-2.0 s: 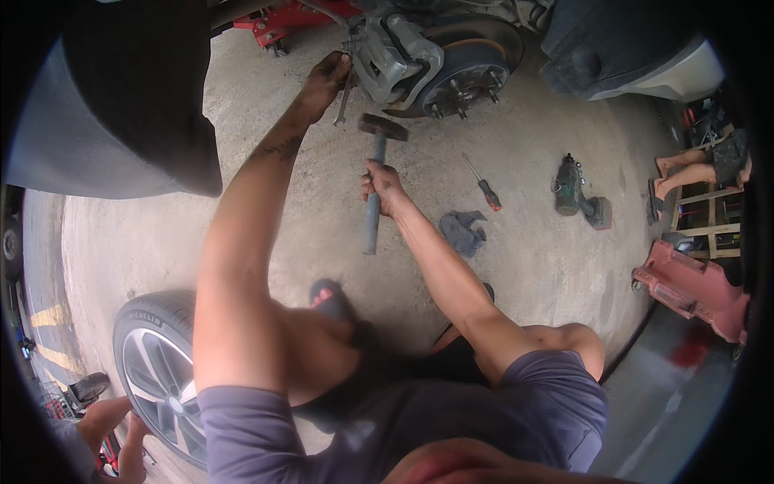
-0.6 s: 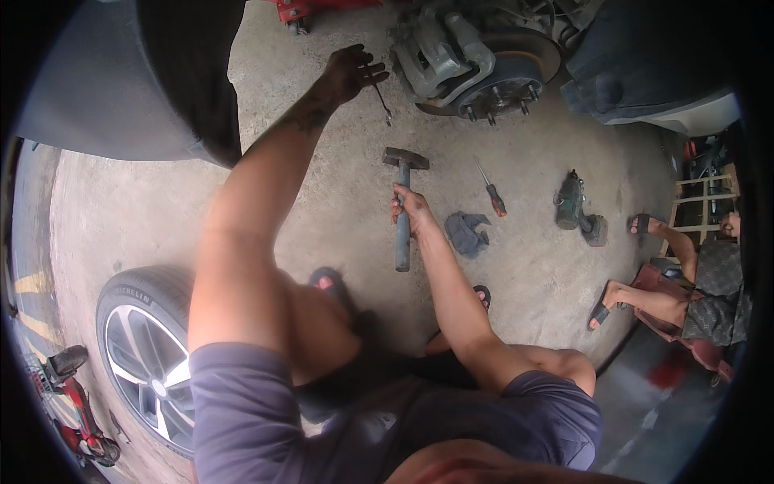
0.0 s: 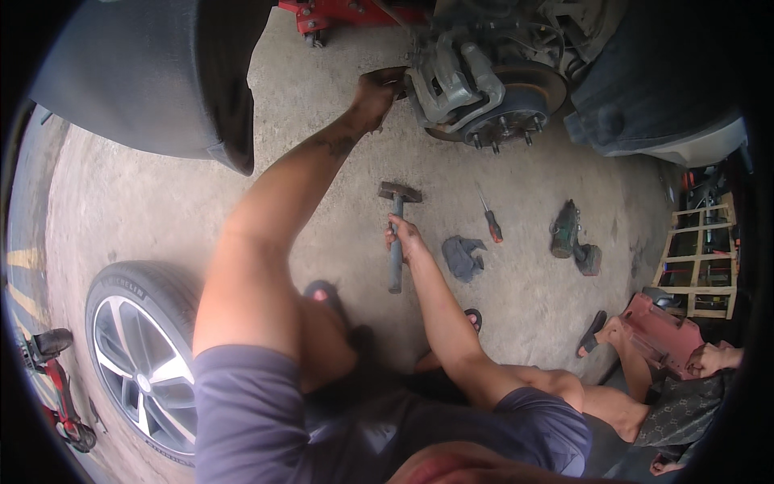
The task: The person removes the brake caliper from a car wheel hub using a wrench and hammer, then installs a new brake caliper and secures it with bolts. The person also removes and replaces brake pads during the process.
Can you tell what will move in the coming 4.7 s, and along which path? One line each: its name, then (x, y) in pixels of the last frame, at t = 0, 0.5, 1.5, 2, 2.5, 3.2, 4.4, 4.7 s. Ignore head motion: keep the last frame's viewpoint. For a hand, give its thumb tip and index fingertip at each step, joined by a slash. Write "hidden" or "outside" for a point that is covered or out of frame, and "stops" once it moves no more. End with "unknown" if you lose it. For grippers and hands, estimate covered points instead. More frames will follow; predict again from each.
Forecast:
hammer with grey handle: (395, 217) (392, 221) (407, 165) (442, 176) (433, 182) (393, 180) (381, 168) (368, 165)
steel combination wrench: (389, 82) (389, 106) (384, 109) (385, 103) (380, 104) (371, 106) (345, 82) (339, 76)
left hand: (407, 80)/(408, 72) (399, 73)/(409, 74) (404, 92)/(408, 84) (403, 91)/(406, 87) (400, 93)/(401, 89) (402, 90)/(405, 87) (409, 80)/(401, 82) (409, 80)/(401, 77)

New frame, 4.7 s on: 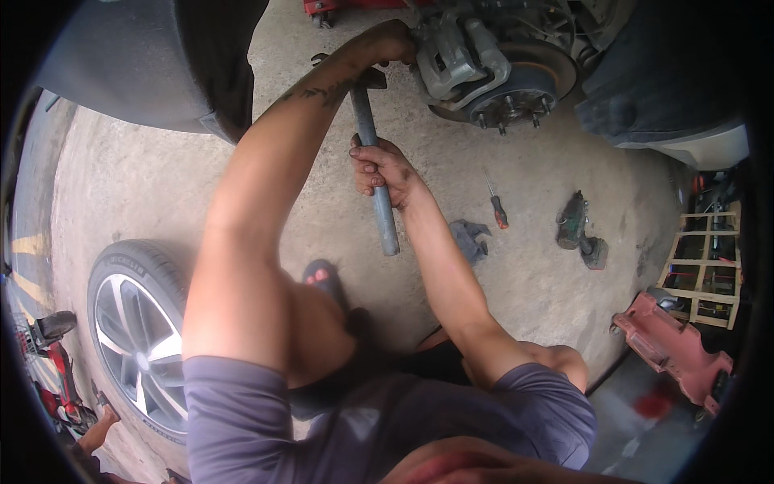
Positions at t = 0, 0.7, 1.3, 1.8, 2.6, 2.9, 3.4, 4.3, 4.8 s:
hammer with grey handle: (369, 143) (415, 210) stops
steel combination wrench: (342, 54) (395, 56) (395, 57) (385, 74) (377, 67) (353, 82) (381, 79) (379, 89) (391, 91)
left hand: (413, 59)/(405, 57) (406, 65)/(409, 49) (406, 63)/(416, 52) (410, 47)/(419, 51) (377, 43)/(378, 43) (364, 44)/(362, 44) (402, 49)/(403, 50) stops
right hand: (358, 151)/(360, 153) (421, 215)/(421, 204) (496, 176)/(499, 166) (545, 211)/(547, 212) (540, 206)/(543, 209) (659, 176)/(677, 182) (566, 205)/(567, 199) (560, 208)/(559, 206) (559, 205)/(557, 202)

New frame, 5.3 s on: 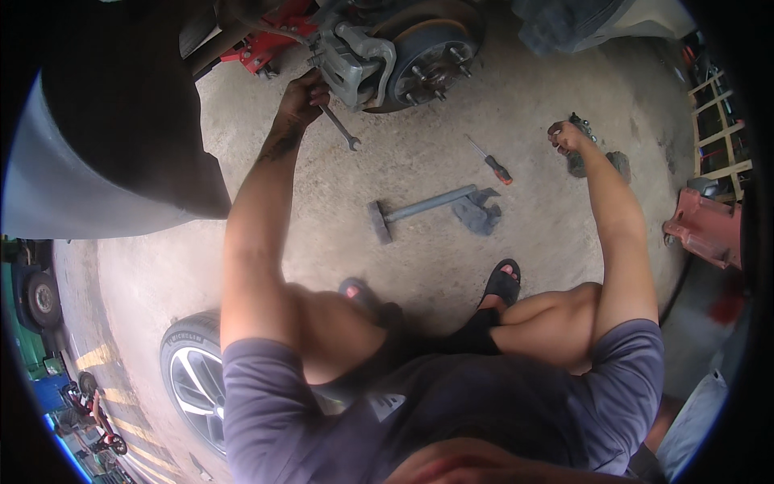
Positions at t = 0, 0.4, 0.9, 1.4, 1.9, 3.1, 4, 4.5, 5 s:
steel combination wrench: (333, 116) (326, 121) (316, 124) (293, 124) (439, 196) (435, 157) outside outside outside
small caliper bolt: hidden hidden hidden hidden (474, 159) hidden (527, 159) stops
left hand: (321, 68)/(324, 69) (314, 69)/(316, 71) (309, 71)/(316, 71) (282, 77)/(290, 76) (463, 154)/(461, 160) (416, 137)/(407, 126) (328, 29)/(332, 13) (334, 26)/(337, 12) (330, 18)/(330, 12)
right hand: (552, 137)/(552, 137) (550, 141)/(549, 138) (549, 140)/(550, 137) (551, 146)/(551, 148) (472, 163)/(461, 155) (476, 166)/(479, 147) outside outside (336, 74)/(337, 64)

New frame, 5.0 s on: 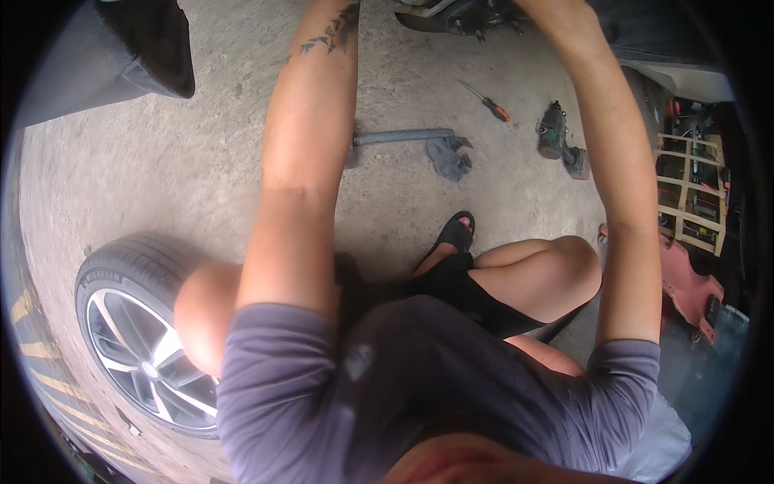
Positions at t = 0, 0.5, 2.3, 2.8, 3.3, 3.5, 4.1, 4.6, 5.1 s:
hammer with grey handle: (389, 137) (412, 144) hidden hidden hidden hidden hidden hidden hidden
right hand: outside (382, 151)/(387, 137) unknown

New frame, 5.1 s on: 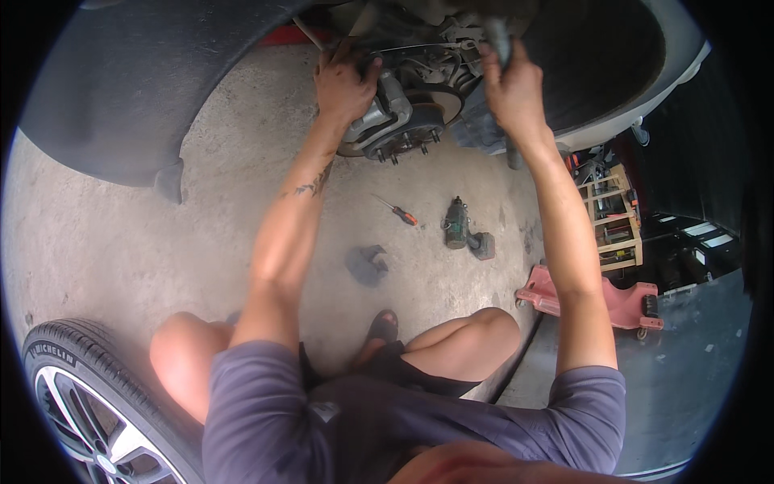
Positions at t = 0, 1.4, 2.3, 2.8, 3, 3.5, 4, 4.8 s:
hammer with grey handle: (501, 51) (487, 97) (342, 277) stops
steel combination wrench: (420, 46) hidden (393, 56) (391, 51) (390, 42) (402, 59) (438, 24) (381, 165)
left hand: (378, 62)/(368, 51) (371, 60)/(362, 50) (349, 69)/(355, 52) (361, 66)/(362, 44) (363, 66)/(361, 46) (367, 67)/(367, 47) (363, 46)/(361, 44) (362, 46)/(355, 48)
right hand: (482, 44)/(494, 46) (480, 97)/(489, 110) (408, 60)/(416, 56) (402, 63)/(404, 54) (417, 39)/(404, 34) (415, 65)/(404, 60) (443, 42)/(445, 33) (390, 177)/(382, 176)

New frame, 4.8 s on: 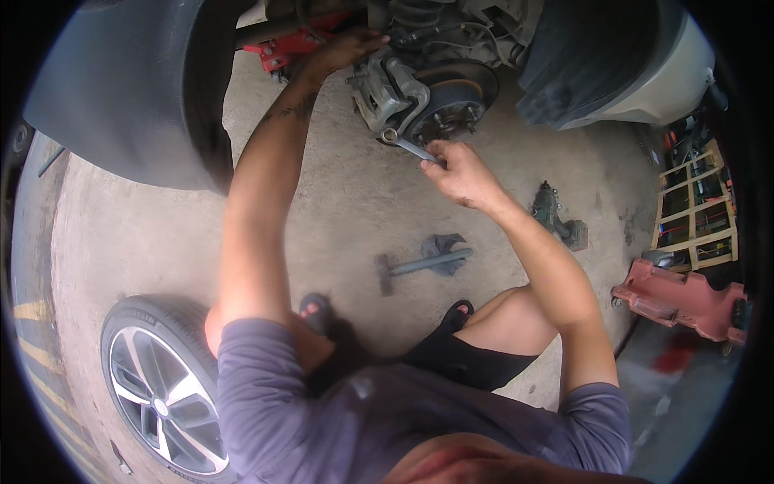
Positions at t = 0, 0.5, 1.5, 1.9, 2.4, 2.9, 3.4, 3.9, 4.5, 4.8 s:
steel combination wrench: (420, 151) (413, 165) (387, 142) stops
right hand: (428, 163)/(426, 162) (419, 175)/(423, 177) (391, 142)/(379, 111) (395, 138)/(384, 115) (395, 136)/(386, 116) (394, 134)/(388, 117) (398, 135)/(391, 116) stops

